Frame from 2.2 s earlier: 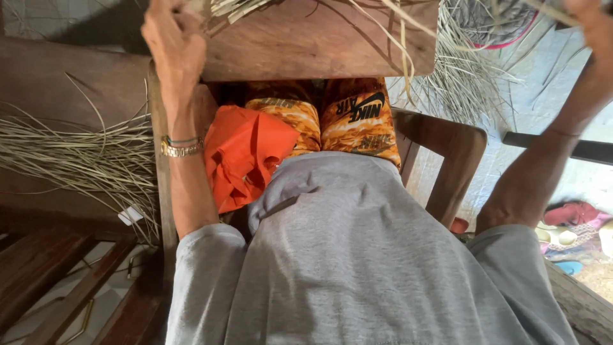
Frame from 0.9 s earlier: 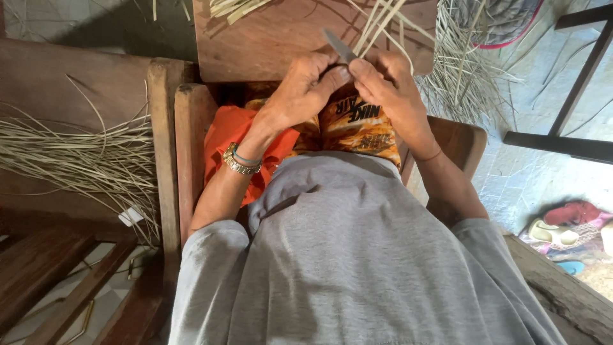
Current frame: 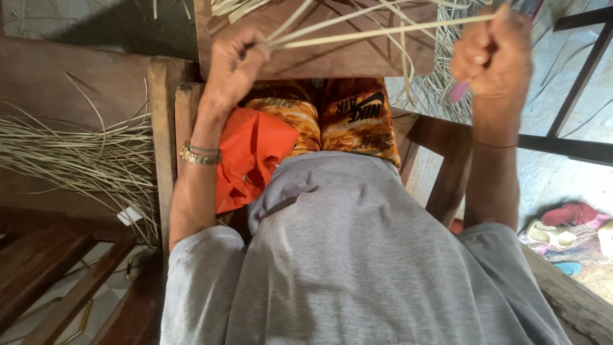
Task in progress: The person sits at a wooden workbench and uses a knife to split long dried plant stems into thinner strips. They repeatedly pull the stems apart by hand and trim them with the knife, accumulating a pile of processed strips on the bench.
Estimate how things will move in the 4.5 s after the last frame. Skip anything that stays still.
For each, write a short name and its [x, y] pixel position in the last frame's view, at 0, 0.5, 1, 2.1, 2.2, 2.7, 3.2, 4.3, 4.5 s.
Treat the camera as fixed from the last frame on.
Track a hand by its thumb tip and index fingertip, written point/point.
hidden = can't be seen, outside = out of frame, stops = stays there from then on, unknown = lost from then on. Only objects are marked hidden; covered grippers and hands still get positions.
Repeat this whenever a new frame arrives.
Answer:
knife with purple handle: [466, 79] [424, 87] [412, 92] [396, 87] [412, 91] [458, 73] [386, 36] [478, 63] [491, 66]
bunch of long dried plant strips: [335, 29] [402, 19] [392, 43] [407, 22] [392, 39] [356, 24] [381, 7] [332, 9] [332, 11]
left hand: [262, 49]/[266, 60] [367, 41]/[366, 24] [354, 50]/[355, 63] [383, 46]/[378, 58] [361, 43]/[358, 57] [266, 34]/[264, 47] [376, 47]/[375, 51] [193, 28]/[200, 34] [198, 26]/[205, 31]
right hand: [508, 13]/[486, 46] [427, 23]/[425, 63] [429, 34]/[416, 63] [412, 39]/[403, 68] [423, 33]/[413, 64] [494, 6]/[468, 38] [384, 42]/[384, 64] outside/[510, 22] outside/[522, 13]

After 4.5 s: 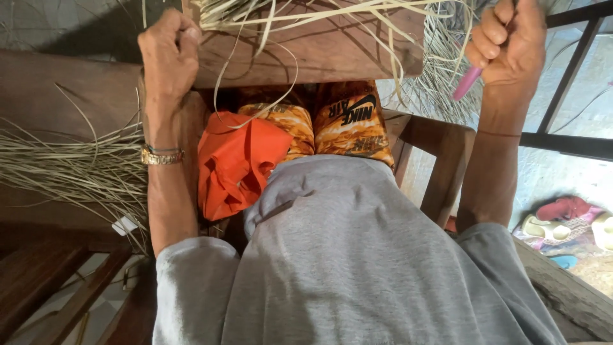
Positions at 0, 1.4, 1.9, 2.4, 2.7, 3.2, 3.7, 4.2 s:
knife with purple handle: [479, 65] [440, 62] [446, 61] [415, 89] [433, 79] [387, 79] [350, 121] [376, 94]
bunch of long dried plant strips: [321, 15] [364, 49] [356, 40] [394, 41] [395, 31] [377, 19] [351, 55] [343, 11]
left hand: [187, 33]/[195, 39] [319, 87]/[317, 91] [303, 73]/[303, 80] [371, 53]/[382, 25] [372, 51]/[378, 57] [359, 42]/[347, 61] [357, 21]/[365, 30] [316, 10]/[323, 20]
right hand: outside/[508, 13] outside/[440, 10] outside/[461, 5] [427, 21]/[416, 54] outside/[439, 30] [384, 52]/[376, 86] [341, 129]/[365, 138] [365, 99]/[372, 112]

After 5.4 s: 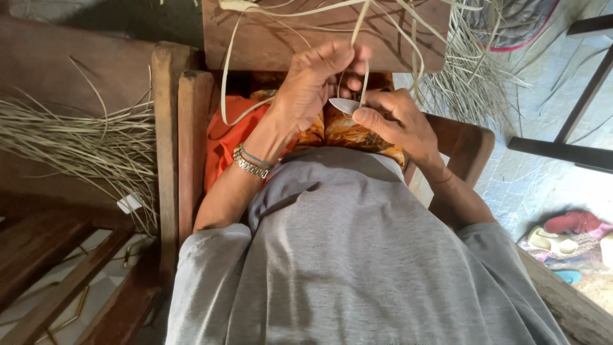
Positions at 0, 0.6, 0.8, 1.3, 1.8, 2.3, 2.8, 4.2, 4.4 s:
knife with purple handle: [366, 111] [351, 137] [349, 147] [364, 93] [332, 136] [325, 144] [289, 142] [340, 120] [327, 87]
bunch of long dried plant strips: [358, 29] [338, 51] [322, 65] [322, 81] [315, 92] [189, 134] [191, 156] hidden hidden
orange cloth bag: [239, 132] [239, 132] [239, 132] [239, 132] [239, 132] [239, 132] [239, 132] [251, 148] [242, 157]
left hand: [352, 56]/[368, 54] [330, 77]/[340, 59] [324, 86]/[328, 85] [324, 101]/[324, 101] [312, 100]/[313, 106] [211, 145]/[214, 143] [199, 178]/[185, 137] [260, 176]/[272, 182] [285, 212]/[289, 185]
right hand: [352, 112]/[374, 131] [337, 141]/[354, 157] [340, 153]/[361, 164] [347, 103]/[360, 110] [328, 139]/[353, 162] [305, 157]/[319, 150] [287, 139]/[268, 136] [310, 63]/[327, 69] [332, 16]/[320, 45]

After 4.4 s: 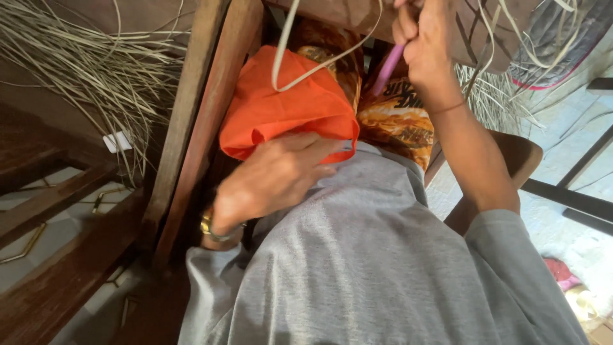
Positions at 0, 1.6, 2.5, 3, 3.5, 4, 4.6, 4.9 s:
knife with purple handle: [395, 56] [589, 106] [490, 94] stops
bunch of long dried plant strips: hidden outside [373, 9] [369, 12] stops
orange cloth bag: [287, 105] [302, 117] stops
left hand: [330, 174]/[342, 144] outside/[316, 5] [332, 17]/[325, 20] [335, 19]/[325, 22] stops
right hand: outside/[405, 4] outside [543, 49]/[490, 42] [537, 48]/[485, 43] [533, 49]/[485, 45] [534, 50]/[487, 46] [531, 49]/[484, 49] [525, 47]/[492, 75]

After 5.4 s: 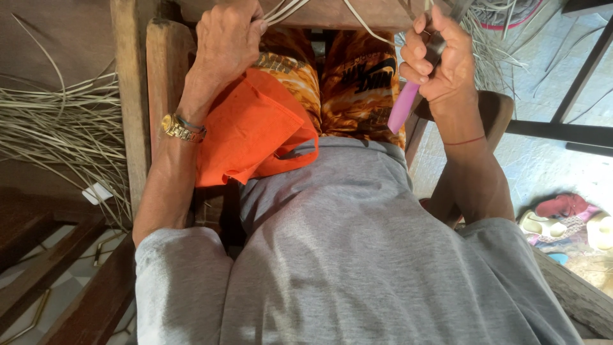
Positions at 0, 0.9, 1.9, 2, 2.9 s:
knife with purple handle: [428, 62] [427, 60] [425, 62] [424, 60] [361, 71]
bunch of long dried plant strips: [285, 10] [280, 8] [279, 11] [279, 11] [315, 14]
left hand: [261, 24]/[250, 28] [261, 18]/[248, 33] [276, 18]/[268, 29] [276, 19]/[267, 25] [298, 47]/[296, 49]
right hand: [434, 10]/[421, 31] [426, 26]/[421, 21] [421, 25]/[415, 24] [414, 26]/[409, 28] [352, 74]/[342, 83]

